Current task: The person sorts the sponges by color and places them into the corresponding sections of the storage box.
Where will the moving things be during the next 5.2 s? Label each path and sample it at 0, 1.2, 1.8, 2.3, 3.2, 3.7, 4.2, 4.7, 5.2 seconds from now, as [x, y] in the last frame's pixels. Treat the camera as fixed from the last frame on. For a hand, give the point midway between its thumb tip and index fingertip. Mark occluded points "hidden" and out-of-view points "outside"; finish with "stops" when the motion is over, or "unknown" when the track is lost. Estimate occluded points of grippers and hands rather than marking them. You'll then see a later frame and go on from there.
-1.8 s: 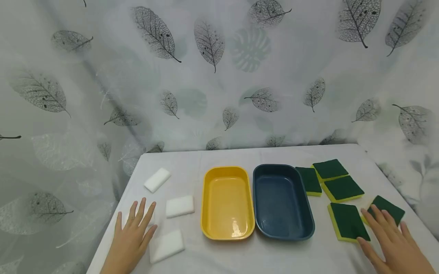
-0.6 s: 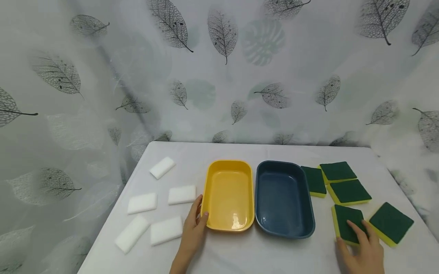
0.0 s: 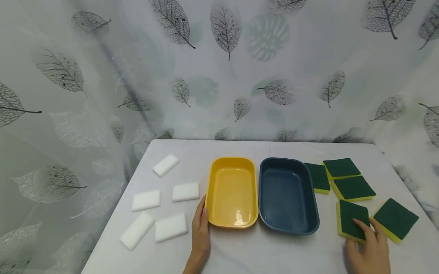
green and yellow sponge: [354, 221] [330, 205] [283, 196] [265, 194] [233, 199] [229, 203] [229, 206] stops
right hand: [358, 229] [332, 214] [289, 205] [271, 205] [243, 209] [239, 210] [237, 212] [234, 212] [234, 206]

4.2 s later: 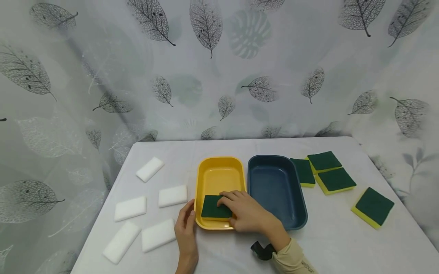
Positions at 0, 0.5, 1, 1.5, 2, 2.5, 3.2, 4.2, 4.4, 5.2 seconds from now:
right hand: [226, 213] [223, 214] [222, 208] [221, 208] [226, 202] [246, 189] [292, 166] [314, 167] [308, 171] [302, 179]

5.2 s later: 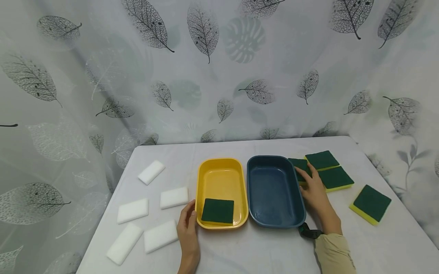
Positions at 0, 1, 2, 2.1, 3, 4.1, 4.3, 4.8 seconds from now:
green and yellow sponge: [300, 170] [300, 170] [312, 167] [313, 165] [300, 161] [271, 166] [262, 170] [233, 184]
right hand: [299, 178] [299, 178] [318, 168] [320, 167] [314, 165] [284, 170] [273, 176] [243, 190]

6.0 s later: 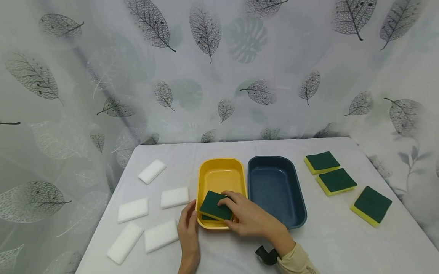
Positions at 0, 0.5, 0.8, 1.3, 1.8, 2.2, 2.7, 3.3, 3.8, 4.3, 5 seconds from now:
green and yellow sponge: [217, 206] [221, 193] [221, 184] [220, 183] [220, 186] [218, 190] stops
right hand: [223, 214] [226, 198] [227, 189] [224, 187] [224, 189] [220, 196] [219, 200] [223, 204] [243, 193] [278, 173] [330, 164]

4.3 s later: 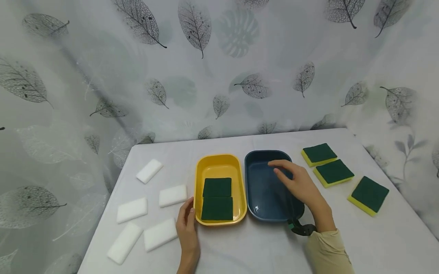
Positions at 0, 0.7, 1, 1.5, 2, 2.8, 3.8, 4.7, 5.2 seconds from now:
green and yellow sponge: [369, 195] [369, 195] [369, 195] [369, 195] [368, 194] [369, 194] [368, 194] [360, 190] [357, 178]
right hand: [273, 168] [326, 157] [352, 158] [393, 174] [398, 187] [388, 187] [388, 187] [378, 184] [373, 182]

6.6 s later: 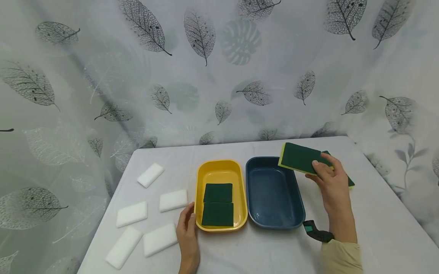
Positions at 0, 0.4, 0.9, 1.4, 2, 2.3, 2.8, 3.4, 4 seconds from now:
green and yellow sponge: [300, 159] [279, 156] [256, 156] [238, 159] [222, 167] [219, 171] [217, 173] [217, 176] [216, 178]
right hand: [318, 159] [296, 154] [270, 157] [250, 159] [229, 165] [226, 169] [224, 171] [224, 177] [221, 187]

